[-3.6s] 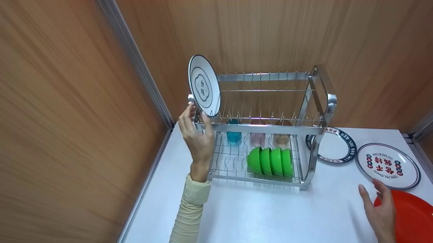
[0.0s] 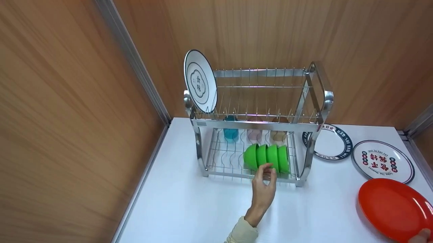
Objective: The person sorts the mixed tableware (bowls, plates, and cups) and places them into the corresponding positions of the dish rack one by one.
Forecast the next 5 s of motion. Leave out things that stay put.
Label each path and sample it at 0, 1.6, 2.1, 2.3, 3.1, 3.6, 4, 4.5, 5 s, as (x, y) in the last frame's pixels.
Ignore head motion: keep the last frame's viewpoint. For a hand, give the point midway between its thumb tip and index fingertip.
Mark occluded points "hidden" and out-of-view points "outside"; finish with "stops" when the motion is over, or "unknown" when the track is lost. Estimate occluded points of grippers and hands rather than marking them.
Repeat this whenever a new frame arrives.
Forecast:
red plate: hidden (340, 207) (328, 205) (326, 205) (323, 201) (320, 197) (317, 193) (305, 182) (296, 177)
left hand: (272, 167) (299, 181) (310, 184) (308, 184) (308, 184) (309, 183) (306, 181) (295, 176) (287, 174)

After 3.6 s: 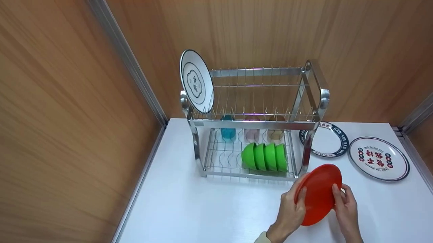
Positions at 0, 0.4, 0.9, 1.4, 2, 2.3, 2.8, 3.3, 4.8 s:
red plate: (319, 194) (315, 190) (303, 180) (295, 175) (287, 170) (283, 168) (265, 159) (246, 152) (196, 136)
left hand: (307, 181) (304, 179) (294, 175) (285, 172) (274, 171) (269, 169) (249, 164) (228, 160) (179, 151)
right hand: (330, 182) (326, 178) (322, 171) (312, 162) (300, 159) (298, 157) (298, 160) stops

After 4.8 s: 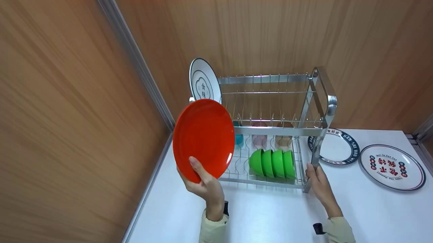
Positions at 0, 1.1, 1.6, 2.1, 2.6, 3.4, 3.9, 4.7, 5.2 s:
red plate: (204, 141) (191, 123) (196, 106) (200, 99) (206, 91) (213, 86) (217, 86) stops
left hand: (188, 156) (178, 137) (183, 116) (187, 108) (194, 99) (204, 91) (208, 90) (207, 85) (210, 85)
right hand: (305, 167) (306, 168) (306, 168) (319, 164) (349, 165) (396, 181) unknown

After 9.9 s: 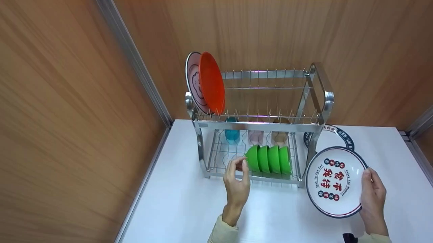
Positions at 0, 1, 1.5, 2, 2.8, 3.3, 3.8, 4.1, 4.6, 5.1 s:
white plate with red characters: (338, 182) (305, 191) (298, 192) (296, 191) (291, 187) (281, 179) (271, 171) (263, 165) (251, 158) (239, 151)
left hand: (244, 161) (264, 169) (281, 176) (278, 177) (276, 175) (267, 170) (255, 165) (245, 162) (232, 160) (219, 157)
right hand: (361, 166) (324, 168) (316, 168) (313, 166) (311, 162) (311, 161) (320, 161) (327, 163) (338, 162) (345, 164)

